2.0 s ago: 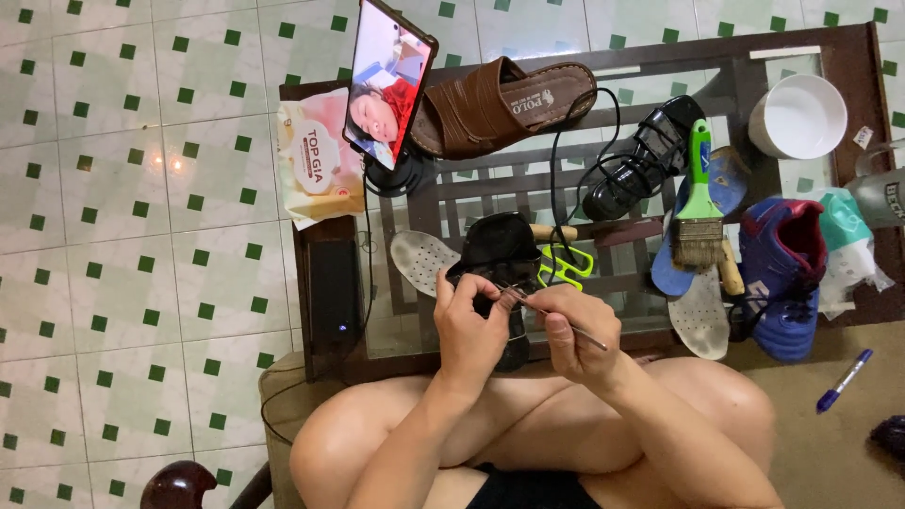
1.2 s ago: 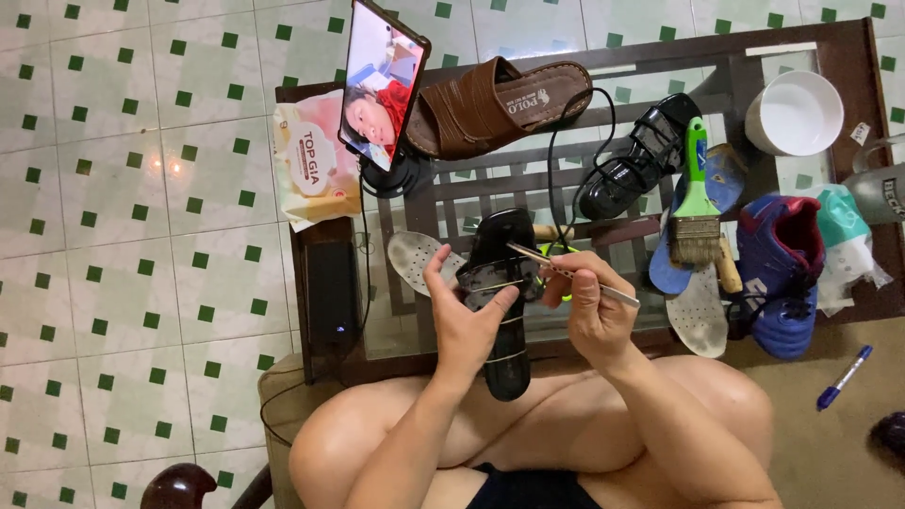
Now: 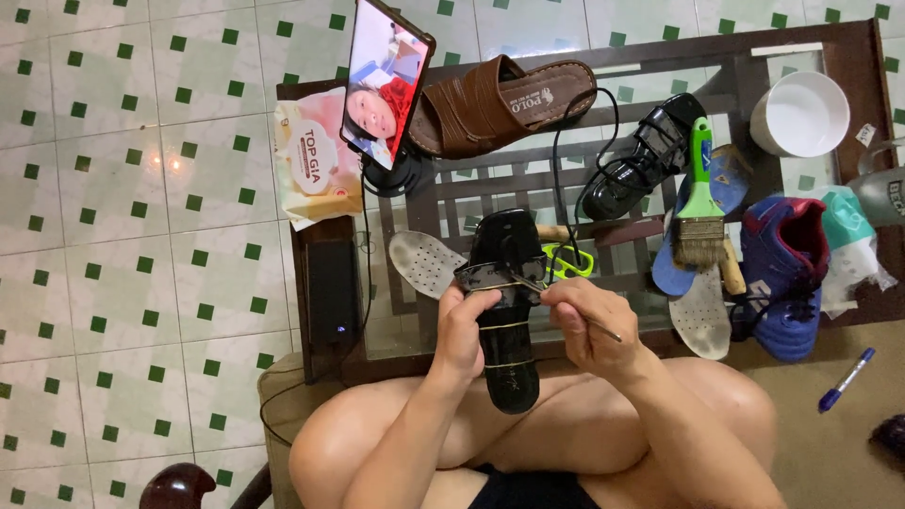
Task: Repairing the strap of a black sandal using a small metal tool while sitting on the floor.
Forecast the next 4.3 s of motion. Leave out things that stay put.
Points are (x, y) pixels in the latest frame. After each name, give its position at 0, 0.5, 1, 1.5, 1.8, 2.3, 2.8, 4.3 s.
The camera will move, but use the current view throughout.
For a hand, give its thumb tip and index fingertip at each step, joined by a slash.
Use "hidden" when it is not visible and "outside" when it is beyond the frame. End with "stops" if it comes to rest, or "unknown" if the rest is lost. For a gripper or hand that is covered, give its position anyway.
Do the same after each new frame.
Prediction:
black sandal with rubber bands: (506, 310) (515, 316) (506, 312) (521, 318) (522, 320) (507, 310) (509, 309) (515, 318)
metal tweezers: (563, 305) (618, 268) (564, 303) (597, 275) (633, 236) (671, 276) (558, 305) (691, 254)
long black cord: (564, 177) (566, 183) (565, 186) (565, 184) (578, 188) (564, 196) (562, 199) (562, 188)
left hand: (500, 291)/(495, 279) (510, 298)/(507, 281) (499, 294)/(494, 274) (522, 300)/(517, 280) (520, 302)/(515, 278) (487, 292)/(485, 287) (505, 293)/(494, 265) (501, 296)/(505, 285)
right hand: (565, 305)/(541, 297) (628, 270)/(590, 250) (565, 305)/(541, 290) (597, 279)/(563, 261) (623, 240)/(601, 221) (670, 273)/(642, 267) (563, 314)/(539, 300) (680, 247)/(657, 239)

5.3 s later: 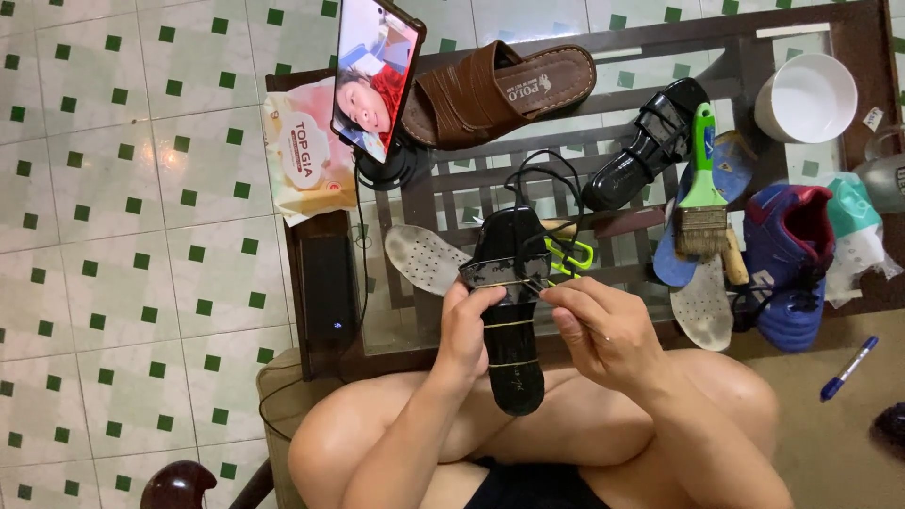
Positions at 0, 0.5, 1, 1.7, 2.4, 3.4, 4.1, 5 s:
black sandal with rubber bands: (511, 310) (518, 313) (519, 320) (472, 298) (471, 299) (489, 300) (492, 303) (498, 310)
metal tweezers: (568, 307) (597, 284) (749, 202) (787, 225) (819, 245) (572, 299) (540, 314) (567, 309)
long black cord: (552, 191) (550, 191) (650, 208) (706, 215) (583, 196) (583, 196) (583, 196) (593, 231)
left hand: (504, 290)/(498, 269) (514, 295)/(507, 269) (507, 301)/(513, 280) (461, 278)/(464, 263) (457, 278)/(461, 265) (483, 285)/(476, 263) (483, 288)/(478, 260) (493, 292)/(487, 269)
right hand: (563, 312)/(541, 295) (605, 289)/(567, 275) (791, 267)/(770, 227) outside/(900, 246) outside/(855, 240) (584, 295)/(545, 287) (544, 339)/(524, 309) (567, 323)/(544, 292)

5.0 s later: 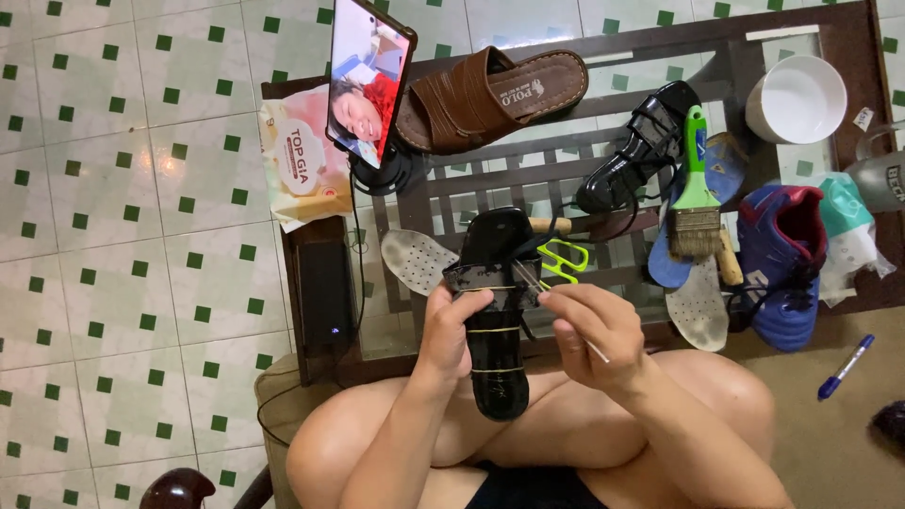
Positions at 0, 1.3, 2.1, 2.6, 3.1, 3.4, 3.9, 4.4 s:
black sandal with rubber bands: (496, 312) (496, 315) (494, 315) (506, 320) (509, 327) (501, 316) (494, 319) (490, 311)
metal tweezers: (563, 311) (553, 328) (541, 327) (566, 314) (703, 280) (781, 337) hidden hidden
long black cord: (587, 233) (586, 232) (584, 231) (586, 228) (620, 230) (591, 216) (591, 216) (559, 236)
left hand: (490, 295)/(485, 273) (506, 286)/(486, 270) (496, 282)/(485, 272) (505, 288)/(498, 272) (506, 294)/(506, 284) (494, 285)/(494, 274) (495, 285)/(488, 275) (497, 282)/(476, 264)
right hand: (563, 324)/(539, 294) (564, 344)/(534, 318) (546, 346)/(524, 320) (562, 323)/(548, 305) (711, 307)/(705, 277) (855, 358)/(813, 347) (537, 274)/(528, 224) (543, 273)/(554, 273)

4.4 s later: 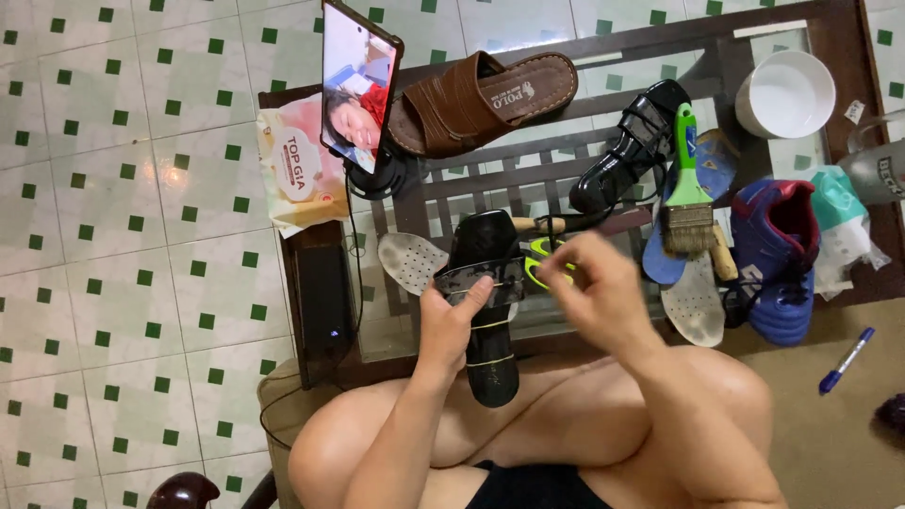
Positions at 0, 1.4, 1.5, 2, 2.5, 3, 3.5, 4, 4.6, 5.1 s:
long black cord: (554, 233) (569, 259) (569, 258) (570, 260) (571, 259) (571, 259) (567, 257) (557, 248) (565, 242) (557, 260)
left hand: (493, 280)/(473, 263) (472, 273)/(461, 269) (481, 278)/(461, 267) (498, 284)/(470, 266) (502, 289)/(470, 271) (492, 290)/(472, 264) (491, 284)/(467, 267) (507, 290)/(472, 269) (527, 308)/(494, 281) (499, 280)/(470, 272)
right hand: (538, 270)/(549, 269) (521, 288)/(519, 290) (520, 287)/(517, 290) (516, 294)/(523, 295) (523, 302)/(529, 311) (514, 292)/(518, 273) (532, 283)/(518, 285) (540, 292)/(539, 309) (538, 257)/(541, 275) (519, 331)/(517, 331)

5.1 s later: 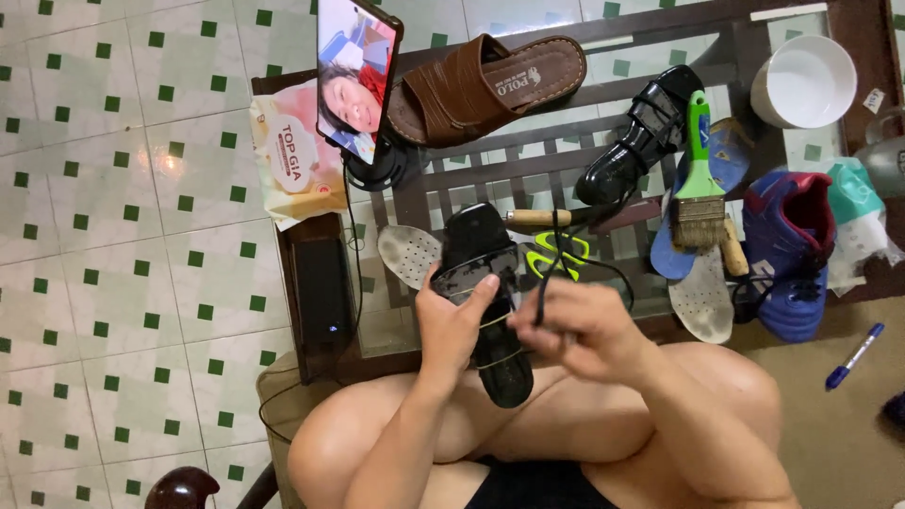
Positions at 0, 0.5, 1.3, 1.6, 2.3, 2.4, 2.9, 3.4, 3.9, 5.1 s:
black sandal with rubber bands: (491, 305) (473, 294) (487, 301) (492, 302) (484, 298) (484, 298) (485, 296) (487, 298) (484, 300) (491, 308)
long black cord: (563, 260) (563, 262) (567, 237) (564, 240) (570, 243) (570, 242) (572, 250) (570, 238) (568, 238) (566, 232)
left hand: (502, 279)/(473, 270) (483, 272)/(453, 257) (513, 295)/(475, 263) (517, 294)/(476, 265) (512, 288)/(466, 264) (514, 291)/(467, 267) (509, 287)/(464, 268) (516, 291)/(469, 268) (516, 292)/(470, 272) (530, 300)/(482, 275)
right hand: (524, 333)/(521, 334) (533, 338)/(552, 355) (540, 286)/(533, 267) (525, 280)/(522, 289) (511, 292)/(518, 282) (514, 290)/(519, 284) (521, 298)/(523, 305) (527, 281)/(520, 277) (518, 291)/(524, 282) (551, 266)/(543, 265)

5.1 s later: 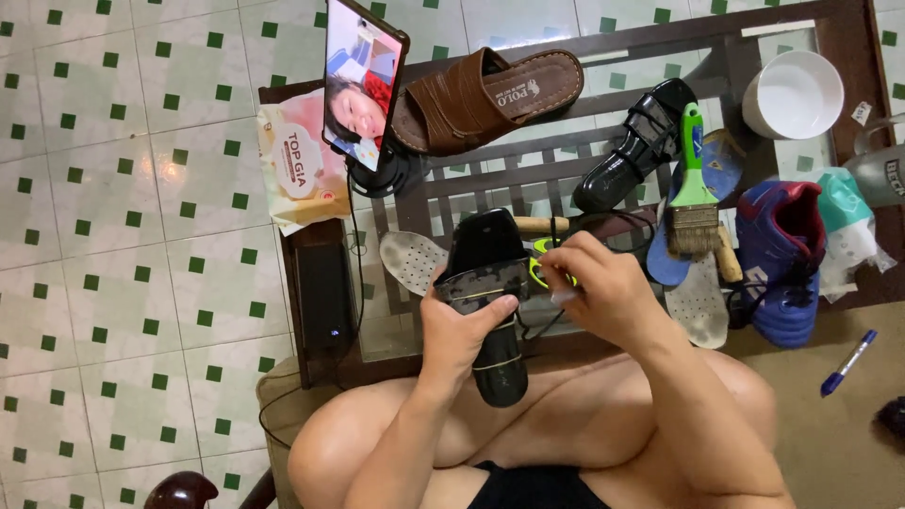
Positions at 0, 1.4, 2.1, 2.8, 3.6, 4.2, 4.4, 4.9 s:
metal tweezers: hidden (628, 277) (559, 264) (563, 264) (567, 252) (650, 309) (595, 310) (570, 298)
left hand: (531, 300)/(483, 276) (516, 296)/(433, 244) (528, 310)/(512, 277) (499, 282)/(501, 289) (521, 302)/(496, 311) (505, 309)/(480, 315) (512, 303)/(485, 310) (510, 300)/(483, 310)
right hand: (551, 267)/(543, 265) (675, 247)/(598, 261) (529, 280)/(533, 252) (526, 285)/(524, 258) (534, 273)/(526, 243) (647, 325)/(598, 291) (617, 316)/(575, 310) (595, 300)/(555, 299)

